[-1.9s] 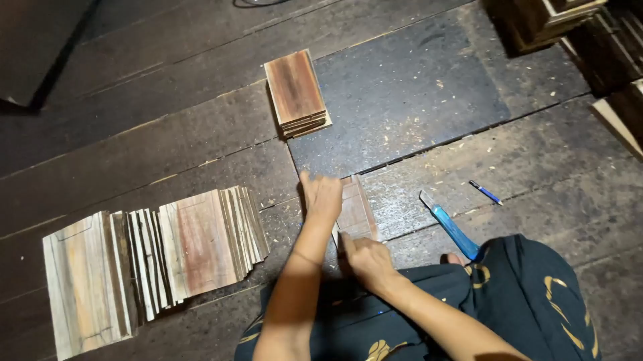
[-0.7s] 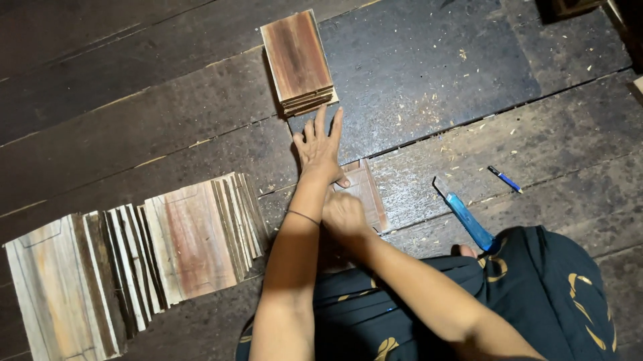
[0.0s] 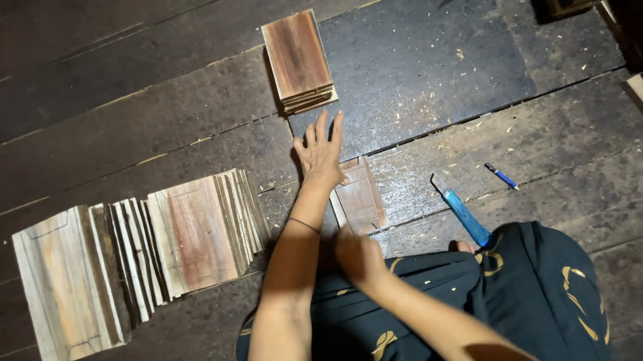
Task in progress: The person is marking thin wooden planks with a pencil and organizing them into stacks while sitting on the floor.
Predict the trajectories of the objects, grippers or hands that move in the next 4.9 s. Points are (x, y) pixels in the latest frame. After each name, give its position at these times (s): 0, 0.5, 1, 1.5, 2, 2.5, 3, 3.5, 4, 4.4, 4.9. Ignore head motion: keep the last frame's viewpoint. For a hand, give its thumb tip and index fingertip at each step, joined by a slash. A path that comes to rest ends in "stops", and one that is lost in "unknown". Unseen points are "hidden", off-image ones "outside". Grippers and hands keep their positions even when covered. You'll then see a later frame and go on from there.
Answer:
blue marking pencil: hidden hidden hidden hidden (390, 211) (342, 170) hidden hidden hidden hidden (335, 168)
left hand: (346, 185)/(339, 114) (346, 185)/(337, 114) (346, 184)/(336, 113) (347, 182)/(336, 114) (346, 184)/(350, 180) (362, 223)/(348, 192) (360, 223)/(350, 202) (358, 224)/(348, 202) (360, 222)/(349, 190) stops
right hand: (347, 243)/(347, 234) (352, 255)/(353, 236) (346, 241)/(344, 236) (355, 254)/(356, 235) (396, 223)/(396, 216) (347, 171)/(344, 167) (340, 176)/(338, 177) (349, 180)/(346, 178) (356, 166)/(356, 165) (364, 152)/(363, 152) (341, 170)/(342, 170)

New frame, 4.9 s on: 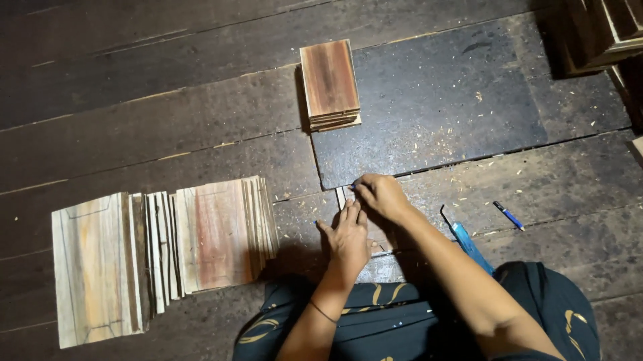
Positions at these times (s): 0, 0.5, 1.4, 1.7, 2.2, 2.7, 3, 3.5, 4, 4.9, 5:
blue marking pencil: (353, 188) hidden hidden (376, 254) (388, 255) hidden hidden hidden (385, 188) hidden hidden
left hand: (373, 244)/(363, 213) (372, 245)/(365, 212) (362, 241)/(363, 211) (363, 241)/(364, 209) (362, 243)/(363, 211) (363, 243)/(363, 210) (362, 243)/(362, 212) (362, 240)/(363, 209) (361, 241)/(362, 211) (383, 216)/(377, 208) (388, 215)/(378, 207)
right hand: (359, 190)/(358, 190) (377, 188)/(376, 186) (377, 260)/(376, 254) (373, 269)/(369, 256) (379, 268)/(375, 257) (383, 265)/(380, 247) (388, 278)/(388, 268) (372, 277)/(372, 275) (386, 190)/(384, 188) (372, 277)/(370, 270) (368, 275)/(365, 268)

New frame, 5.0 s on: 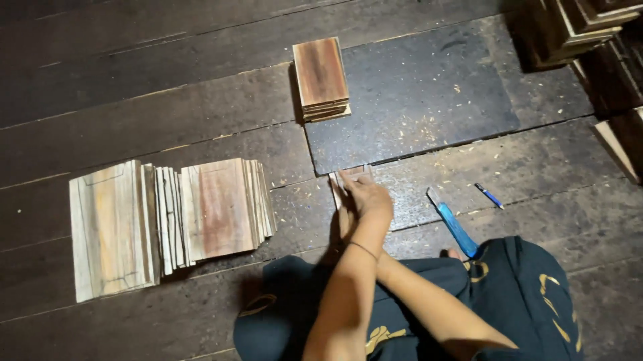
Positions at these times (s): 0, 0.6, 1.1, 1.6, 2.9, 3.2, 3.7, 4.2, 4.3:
brown notched tracing template: (353, 193) (354, 179) (360, 200) (404, 209) (417, 208) (417, 207) (415, 201) stops
thin reddish plank with pale edge: (349, 200) (349, 200) (357, 202) (359, 200) (224, 209) (217, 203) stops
blue marking pencil: hidden hidden (390, 204) (434, 209) (443, 215) (443, 214) (442, 210) stops
left hand: (377, 193)/(368, 189) (396, 193)/(368, 189) (336, 209)/(330, 198) (362, 226)/(339, 203) (259, 227)/(238, 205) (255, 223)/(231, 201) (344, 139)/(312, 115) (355, 95)/(307, 67) (350, 93)/(306, 63)
right hand: (362, 256)/(359, 250) (360, 265)/(355, 256) (372, 223)/(380, 207) (394, 229)/(425, 204) (402, 225)/(438, 207) (403, 224)/(438, 206) (401, 219)/(435, 203) (400, 215)/(435, 198) (400, 215)/(435, 198)

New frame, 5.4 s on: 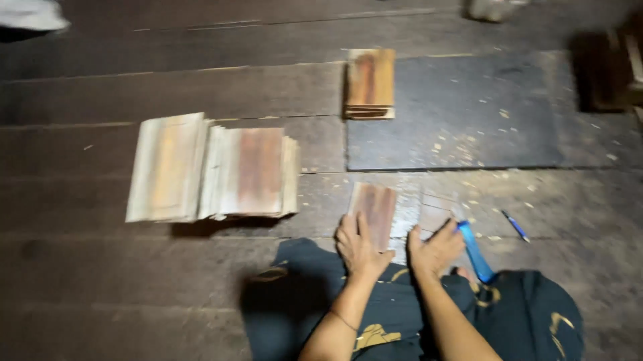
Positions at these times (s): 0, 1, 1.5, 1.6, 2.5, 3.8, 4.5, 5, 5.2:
brown notched tracing template: (437, 214) (437, 213) (436, 212) (436, 212) (436, 212) (375, 201) stops
thin red-brown plank with dark streak: (371, 216) (387, 203) (385, 200) (384, 201) (372, 209) (373, 202) (375, 200) stops
blue marking pencil: (460, 227) (461, 226) (460, 225) (460, 225) (461, 225) (408, 216) (405, 216) (402, 213) (412, 209)
left hand: (393, 255)/(361, 214) (354, 218)/(372, 207) (353, 219)/(373, 205) (352, 220)/(371, 204) (370, 247)/(364, 211) (363, 216)/(358, 196) (373, 226)/(365, 198) (376, 230)/(364, 198) (382, 233)/(371, 197)
right hand: (418, 229)/(454, 219) (418, 227)/(458, 216) (418, 227)/(458, 214) (417, 227)/(458, 214) (417, 226)/(457, 214) (381, 233)/(398, 212) (387, 228)/(392, 214) (386, 227)/(390, 212) (401, 217)/(399, 213)

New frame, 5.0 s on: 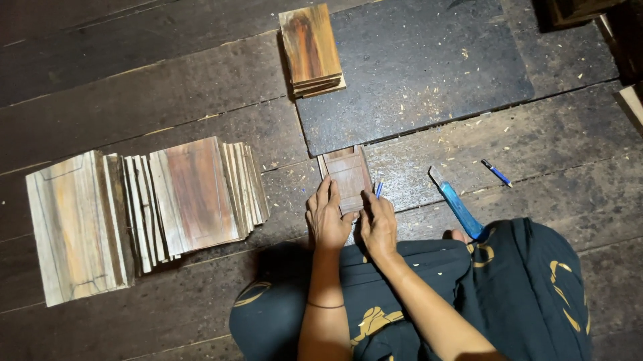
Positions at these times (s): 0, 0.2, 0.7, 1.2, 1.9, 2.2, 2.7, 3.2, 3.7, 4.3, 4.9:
blue marking pencil: (379, 191) (388, 185) (367, 160) hidden hidden hidden hidden hidden hidden hidden hidden
left hand: (356, 215)/(335, 183) (362, 217)/(342, 182) (360, 214)/(349, 184) (360, 212)/(349, 185) (359, 212)/(349, 185) (359, 213)/(349, 184) (357, 210)/(347, 185) (340, 169)/(335, 155) (339, 172)/(331, 102) (344, 173)/(329, 99) (345, 173)/(330, 100)
right hand: (365, 209)/(366, 193) (378, 197)/(375, 192) (369, 164)/(368, 161) (370, 177)/(371, 180) (379, 208)/(381, 212) (368, 165)/(370, 169) (389, 239)/(389, 241) (341, 213)/(335, 200) (322, 188)/(322, 187) (321, 189)/(321, 194) (322, 192)/(321, 199)

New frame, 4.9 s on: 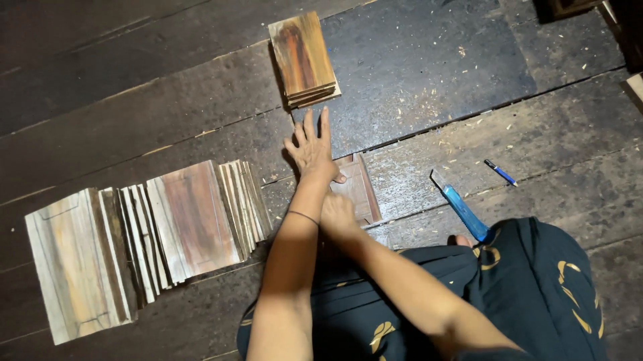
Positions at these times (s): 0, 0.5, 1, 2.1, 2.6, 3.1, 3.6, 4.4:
blue marking pencil: hidden hidden (364, 171) hidden hidden (376, 225) (358, 223) hidden
left hand: (344, 183)/(324, 110) (340, 176)/(329, 133) (357, 221)/(344, 187) (353, 220)/(343, 192) (356, 220)/(343, 192) (352, 213)/(347, 185) (347, 216)/(344, 187) (347, 216)/(344, 185)
right hand: (323, 201)/(322, 208) (370, 252)/(368, 247) (368, 174)/(365, 170) (341, 167)/(338, 161) (346, 161)/(345, 160) (375, 229)/(374, 223) (355, 230)/(357, 232) (361, 236)/(361, 237)

